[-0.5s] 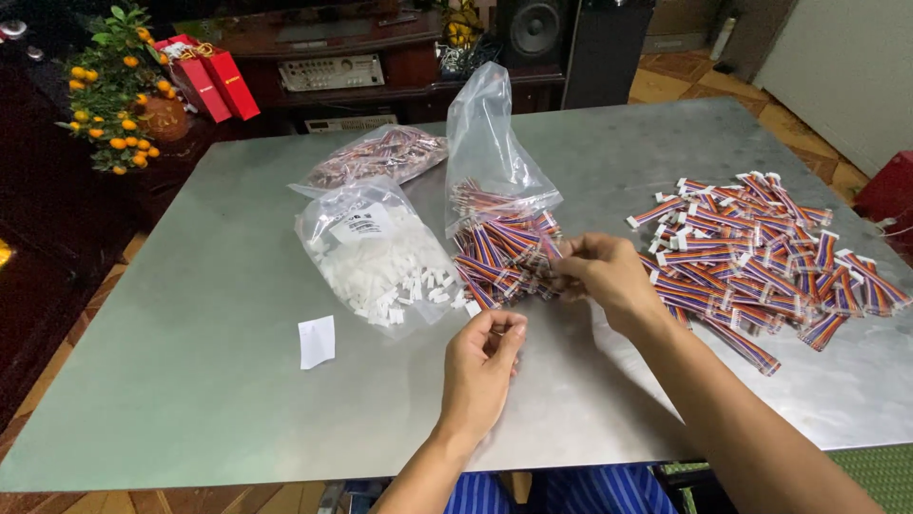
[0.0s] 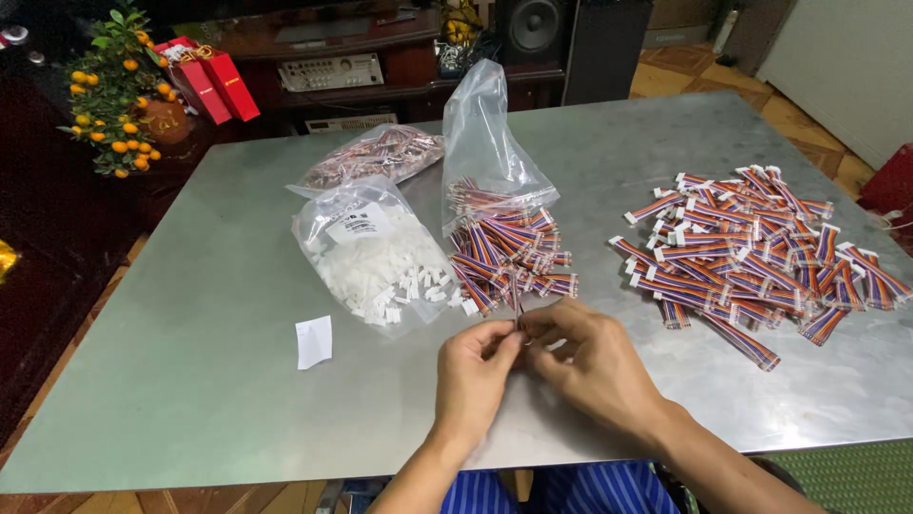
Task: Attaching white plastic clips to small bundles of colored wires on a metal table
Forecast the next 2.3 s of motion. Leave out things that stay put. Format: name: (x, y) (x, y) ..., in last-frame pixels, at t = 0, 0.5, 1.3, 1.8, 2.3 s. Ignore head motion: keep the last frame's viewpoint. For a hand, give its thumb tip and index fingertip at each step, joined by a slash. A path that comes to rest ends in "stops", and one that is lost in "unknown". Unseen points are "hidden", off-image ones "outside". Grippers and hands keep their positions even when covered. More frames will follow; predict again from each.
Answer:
striped colored wire bundle: (518, 310) (531, 316) (536, 358) (539, 370) hidden
left hand: (521, 336)/(529, 331) (527, 349)/(534, 354) (523, 328)/(524, 320) (531, 337)/(521, 341) (517, 320)/(506, 310)
right hand: (531, 352)/(518, 330) (525, 339)/(527, 347) (521, 340)/(535, 354) (518, 346)/(531, 365) (530, 326)/(533, 333)

